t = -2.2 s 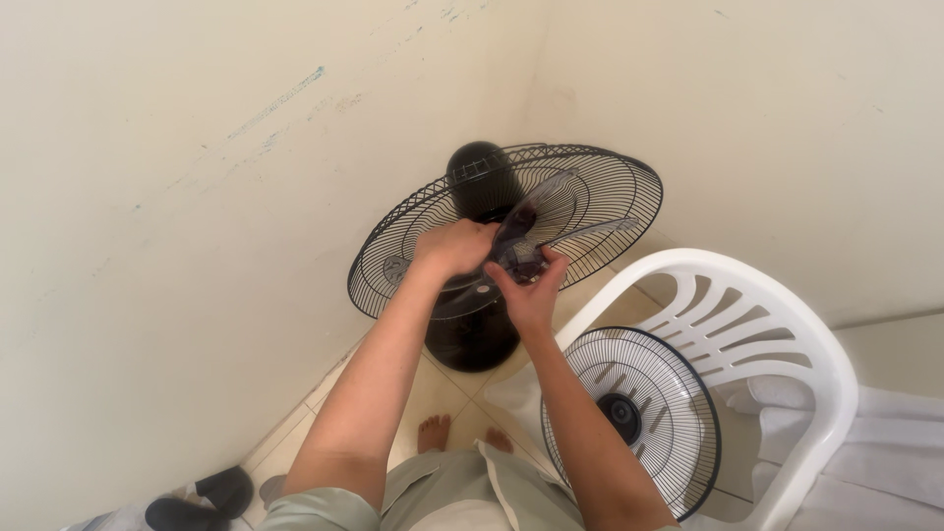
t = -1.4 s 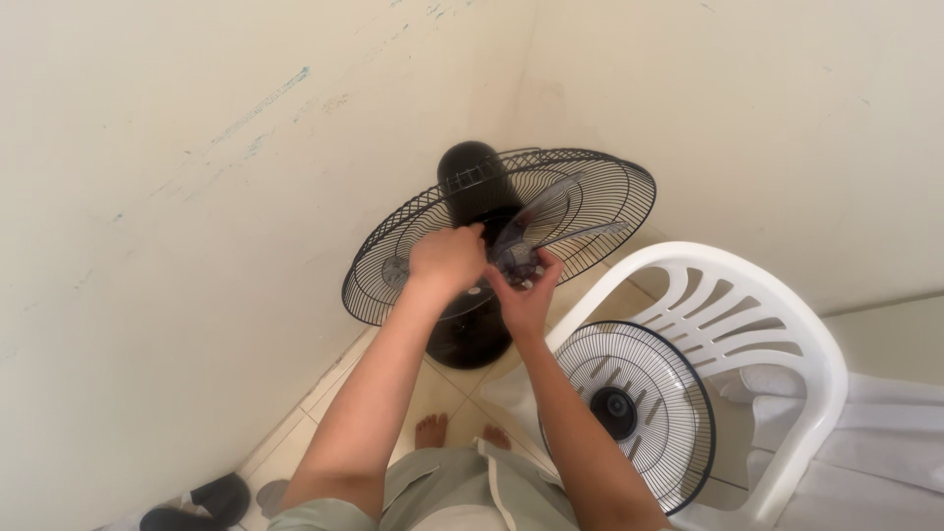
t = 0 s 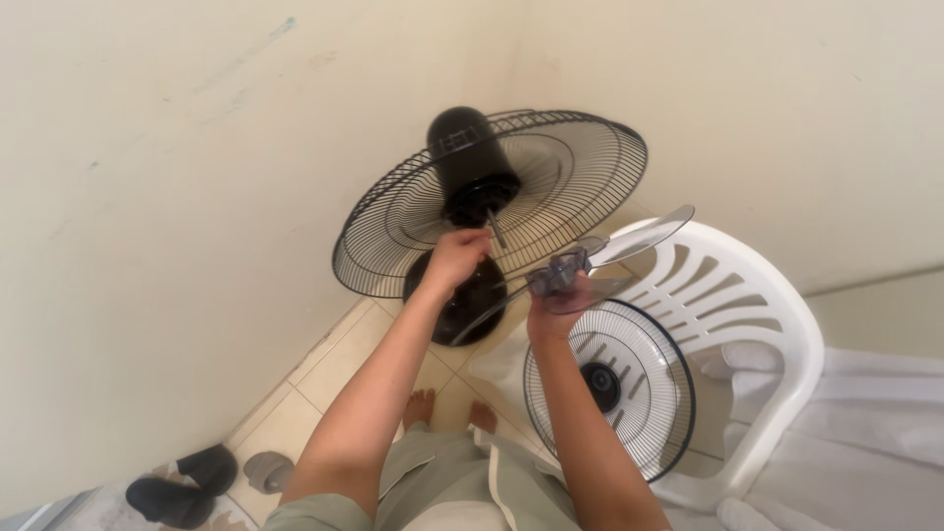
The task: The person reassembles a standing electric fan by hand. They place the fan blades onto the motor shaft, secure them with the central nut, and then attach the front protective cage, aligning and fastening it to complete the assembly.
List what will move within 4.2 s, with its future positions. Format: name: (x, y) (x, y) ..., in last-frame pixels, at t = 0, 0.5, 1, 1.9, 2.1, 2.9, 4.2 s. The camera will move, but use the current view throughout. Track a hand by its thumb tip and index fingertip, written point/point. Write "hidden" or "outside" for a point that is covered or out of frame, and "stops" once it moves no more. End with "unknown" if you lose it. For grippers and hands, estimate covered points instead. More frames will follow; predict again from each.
translucent gray fan blade assembly: (561, 274) (573, 284) (526, 255) (508, 264) (509, 264) (510, 269) (503, 258)
left hand: (486, 241)/(491, 234) (536, 254)/(556, 259) (515, 237)/(520, 226) (502, 226)/(508, 224) (504, 233)/(505, 228) (460, 240)/(468, 227) (476, 257)/(482, 238)
right hand: (582, 274)/(575, 260) (618, 280)/(573, 278) (560, 258)/(513, 280) (479, 294)/(539, 237) (483, 289)/(540, 237) (487, 285)/(543, 249) (478, 280)/(534, 248)

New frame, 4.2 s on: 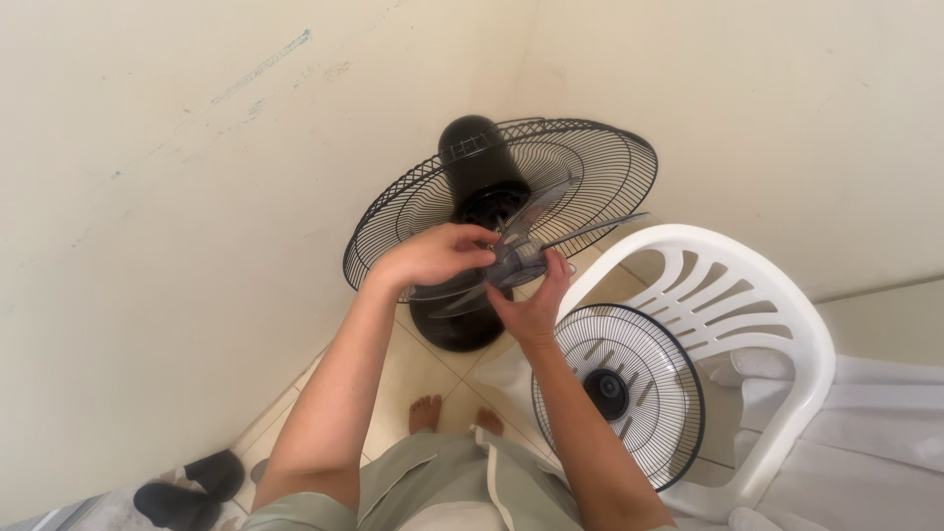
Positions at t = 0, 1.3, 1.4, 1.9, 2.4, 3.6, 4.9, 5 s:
translucent gray fan blade assembly: (516, 261) (518, 261) (518, 253) (513, 242) (505, 233) (507, 229) (504, 234) (515, 228)
left hand: (490, 259)/(495, 241) (472, 247)/(486, 242) (469, 246)/(482, 242) (467, 252)/(476, 240) (459, 238)/(469, 234) (505, 243)/(482, 212) (495, 260)/(454, 254) (497, 270)/(461, 263)
right hand: (491, 284)/(547, 250) (511, 288)/(543, 259) (521, 286)/(549, 272) (531, 259)/(543, 251) (523, 241)/(543, 232) (511, 246)/(512, 250) (518, 266)/(538, 248) (524, 271)/(543, 252)

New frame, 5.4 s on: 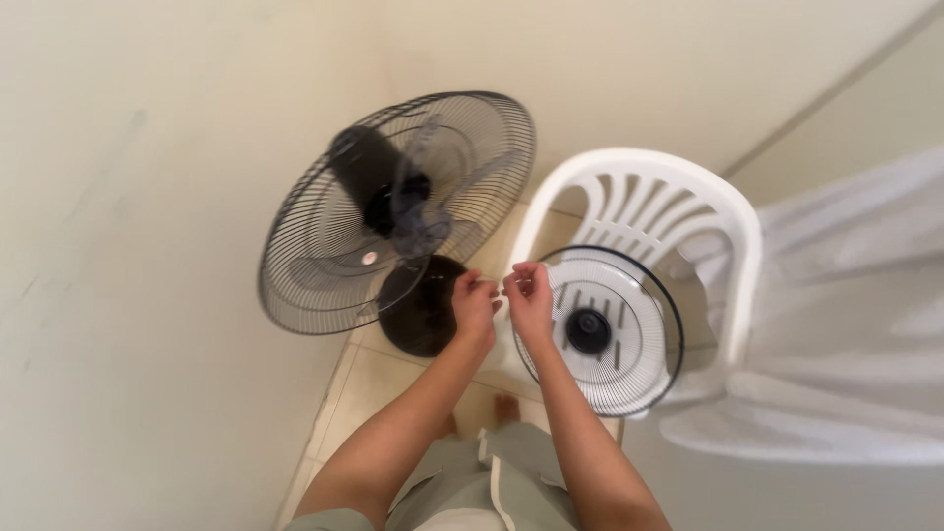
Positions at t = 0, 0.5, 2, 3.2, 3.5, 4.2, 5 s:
translucent gray fan blade assembly: (420, 230) (420, 230) (420, 230) (420, 230) (420, 230) (464, 240) (461, 241)
small black central fan nut: (588, 327) (588, 327) (582, 327) (557, 293) (495, 284) (468, 259) (465, 252)
left hand: (493, 285)/(481, 273) (604, 322)/(596, 310) (580, 327)/(579, 319) (549, 311)/(549, 302) (487, 306)/(487, 296) (439, 258)/(460, 264) (430, 235)/(462, 245)
right hand: (508, 280)/(516, 269) (653, 328)/(657, 324) (570, 340)/(572, 327) (570, 288)/(545, 282) (507, 280)/(488, 271) (456, 273)/(483, 245) (457, 266)/(476, 239)

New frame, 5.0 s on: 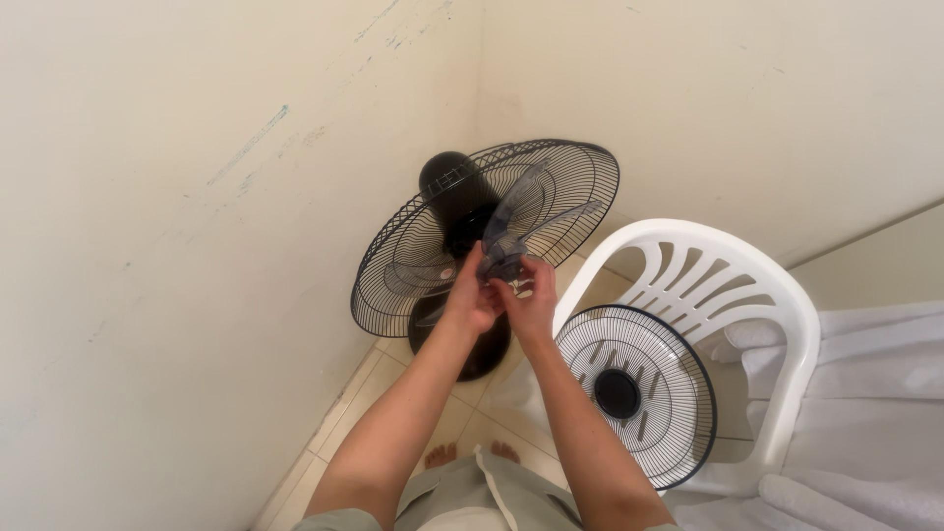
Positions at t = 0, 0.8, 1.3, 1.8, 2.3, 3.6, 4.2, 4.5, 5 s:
translucent gray fan blade assembly: (503, 258) (500, 258) (500, 256) (497, 257) (495, 251) (499, 254) (493, 254) (488, 251) (476, 252)
small black central fan nut: (507, 271) (506, 271) (505, 269) (501, 271) (500, 262) (501, 266) (496, 268) (490, 266) (482, 267)
left hand: (475, 247)/(504, 263) (473, 246)/(499, 256) (474, 246)/(499, 257) (473, 242)/(496, 253) (467, 238)/(493, 250) (472, 241)/(495, 250) (474, 238)/(491, 252) (469, 237)/(487, 251) (453, 237)/(474, 249)
right hand: (497, 284)/(523, 261) (500, 279)/(522, 272) (510, 271)/(519, 270) (509, 262)/(516, 275) (493, 265)/(515, 268) (504, 265)/(522, 258) (509, 253)/(484, 288) (500, 253)/(499, 284) (490, 255)/(481, 290)

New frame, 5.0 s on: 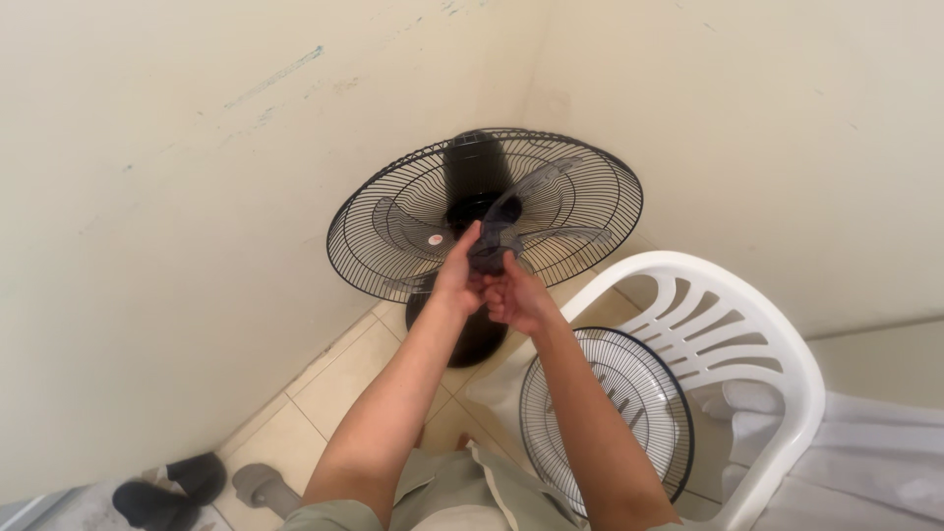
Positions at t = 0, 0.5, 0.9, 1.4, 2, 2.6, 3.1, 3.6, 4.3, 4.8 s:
left hand: (475, 223)/(493, 241) (469, 222)/(486, 244) (472, 221)/(490, 242) (477, 227)/(494, 250) (477, 227)/(495, 247) (478, 227)/(496, 243) (473, 243)/(491, 252) (491, 251)/(497, 255) (497, 251)/(499, 259) (499, 251)/(500, 260)
right hand: (508, 251)/(489, 284) (495, 278)/(493, 246) (492, 270)/(510, 256) (495, 269)/(514, 261) (488, 269)/(513, 267) (490, 282)/(505, 275) (490, 272)/(510, 261) (495, 272)/(514, 269) (500, 279)/(506, 269) (502, 266)/(514, 279)

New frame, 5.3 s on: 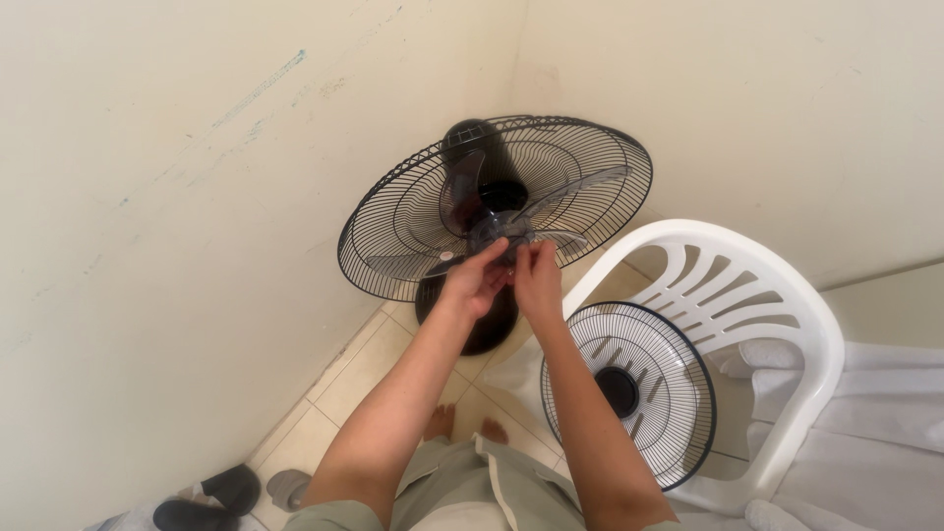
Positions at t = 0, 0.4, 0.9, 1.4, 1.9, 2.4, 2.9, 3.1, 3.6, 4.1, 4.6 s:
right hand: (517, 252)/(527, 258) (498, 262)/(520, 259) (524, 247)/(506, 257) (497, 263)/(517, 251) (524, 248)/(504, 255) (502, 267)/(523, 258) (525, 246)/(511, 253) (522, 247)/(512, 262) (500, 258)/(522, 254) (529, 250)/(502, 264) (518, 249)/(524, 256)

